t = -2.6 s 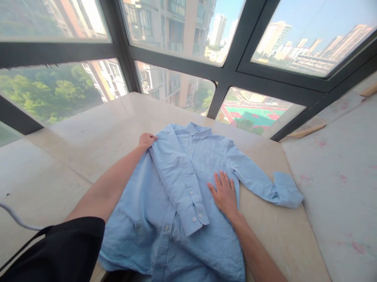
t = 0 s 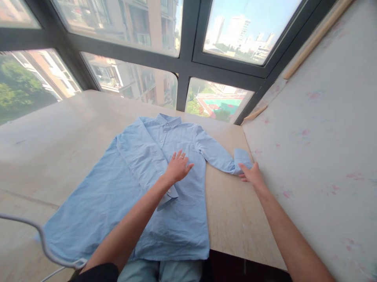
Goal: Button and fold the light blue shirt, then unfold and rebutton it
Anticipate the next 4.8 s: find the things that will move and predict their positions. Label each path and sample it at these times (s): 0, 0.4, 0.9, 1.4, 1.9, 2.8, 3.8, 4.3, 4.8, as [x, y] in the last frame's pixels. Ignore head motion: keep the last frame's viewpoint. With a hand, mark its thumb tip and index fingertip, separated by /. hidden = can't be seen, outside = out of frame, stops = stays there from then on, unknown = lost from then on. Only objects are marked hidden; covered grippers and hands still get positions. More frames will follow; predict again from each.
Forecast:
light blue shirt: hidden [150, 176] [154, 178] [152, 184] [150, 180] [152, 181] stops
left hand: [192, 165]/[188, 160] [202, 156]/[198, 148] [204, 158]/[203, 148] [175, 151]/[173, 148] [171, 177]/[154, 161] [116, 192]/[118, 190] [137, 191]/[137, 187] [142, 202]/[144, 196] [173, 176]/[171, 162]

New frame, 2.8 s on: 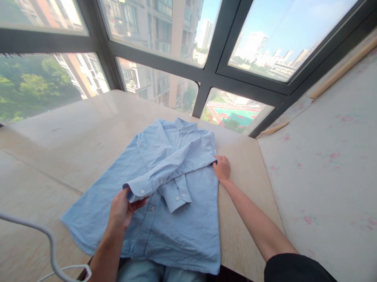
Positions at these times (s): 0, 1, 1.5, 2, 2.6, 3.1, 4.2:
light blue shirt: [166, 182] [166, 182] [166, 182] [164, 184] [163, 184] [167, 182] [169, 172]
left hand: [135, 186]/[137, 185] [155, 189]/[155, 185] [158, 201]/[160, 195] [188, 179]/[187, 166] [189, 181]/[188, 166] [180, 146]/[178, 154] [156, 125]/[155, 125]
right hand: [215, 161]/[215, 157] [215, 158]/[210, 155] [200, 142]/[204, 136] [200, 138]/[202, 133] [203, 132]/[207, 129] [198, 133]/[199, 130] [167, 131]/[165, 129]

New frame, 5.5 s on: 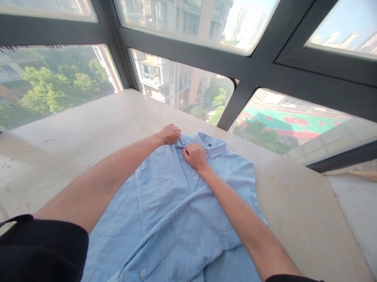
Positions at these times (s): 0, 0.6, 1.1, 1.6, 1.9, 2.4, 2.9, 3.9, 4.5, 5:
light blue shirt: [180, 215] [180, 216] [180, 216] [179, 216] [180, 215] [180, 220] [175, 231] [177, 227] stops
left hand: [177, 137]/[175, 140] [179, 134]/[179, 134] [176, 136]/[175, 138] [177, 132]/[176, 131] [173, 128]/[169, 133] [160, 141]/[159, 143] [136, 164]/[147, 157] [139, 156]/[142, 159] stops
right hand: [185, 149]/[186, 153] [185, 150]/[185, 152] [185, 150]/[186, 153] [186, 151]/[186, 153] [186, 151]/[185, 152] [186, 149]/[184, 139] [186, 147]/[186, 137] [189, 133]/[190, 131] [176, 134]/[177, 135] [177, 134]/[178, 133]

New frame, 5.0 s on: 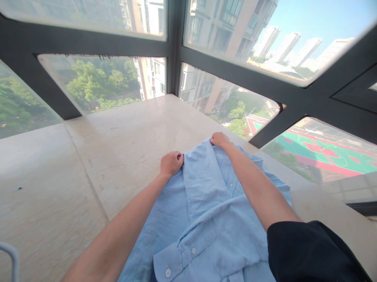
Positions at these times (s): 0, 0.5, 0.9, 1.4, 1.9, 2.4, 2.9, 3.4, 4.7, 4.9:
light blue shirt: [207, 227] [208, 227] [206, 229] [204, 227] [209, 228] [209, 228] [211, 225] [212, 228] [211, 246] [211, 252]
left hand: [182, 156]/[181, 159] [181, 156]/[181, 159] [182, 157]/[181, 160] [182, 155]/[180, 158] [182, 155]/[180, 156] [182, 155]/[180, 155] [181, 155]/[180, 155] [181, 154]/[180, 153] [151, 190]/[143, 195] [142, 199]/[130, 210]
right hand: [212, 141]/[212, 141] [213, 141]/[211, 142] [213, 139]/[212, 139] [214, 140]/[212, 139] [264, 164]/[259, 163] [260, 169]/[258, 171] [267, 163]/[264, 165] [269, 175]/[268, 168] outside outside

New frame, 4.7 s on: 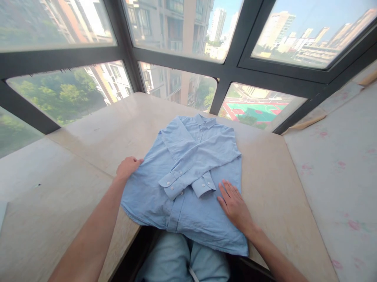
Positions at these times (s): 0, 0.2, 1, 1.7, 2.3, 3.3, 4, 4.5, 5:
left hand: [143, 160]/[138, 166] [138, 166]/[131, 175] [133, 182]/[126, 189] [165, 167]/[162, 157] [176, 169]/[173, 156] [183, 179]/[180, 174] [176, 169]/[177, 168] [183, 156]/[179, 147] [181, 155]/[177, 147]
right hand: [218, 198]/[219, 185] [222, 205]/[223, 190] [247, 215]/[246, 207] [226, 203]/[224, 192] [224, 208]/[229, 192] [222, 201]/[224, 187] [220, 200]/[213, 197] [219, 205]/[209, 200] [221, 201]/[214, 201]

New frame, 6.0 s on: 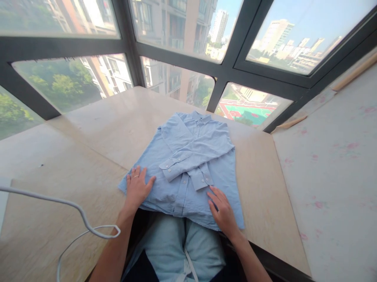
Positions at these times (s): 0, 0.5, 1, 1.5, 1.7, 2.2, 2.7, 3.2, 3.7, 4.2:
left hand: [152, 176]/[146, 169] [137, 180]/[129, 172] [137, 189]/[129, 165] [136, 185]/[147, 187] [135, 183]/[138, 186] [133, 191]/[142, 189] [153, 185]/[160, 188] [162, 190]/[174, 171] [156, 177]/[173, 174] [160, 178]/[169, 181]
right hand: [211, 201]/[205, 192] [224, 224]/[210, 204] [226, 220]/[216, 206] [224, 206]/[221, 203] [223, 200]/[221, 199] [233, 206]/[228, 204] [217, 198]/[210, 198] [216, 193]/[206, 178] [214, 187]/[202, 180] [216, 190]/[206, 187]

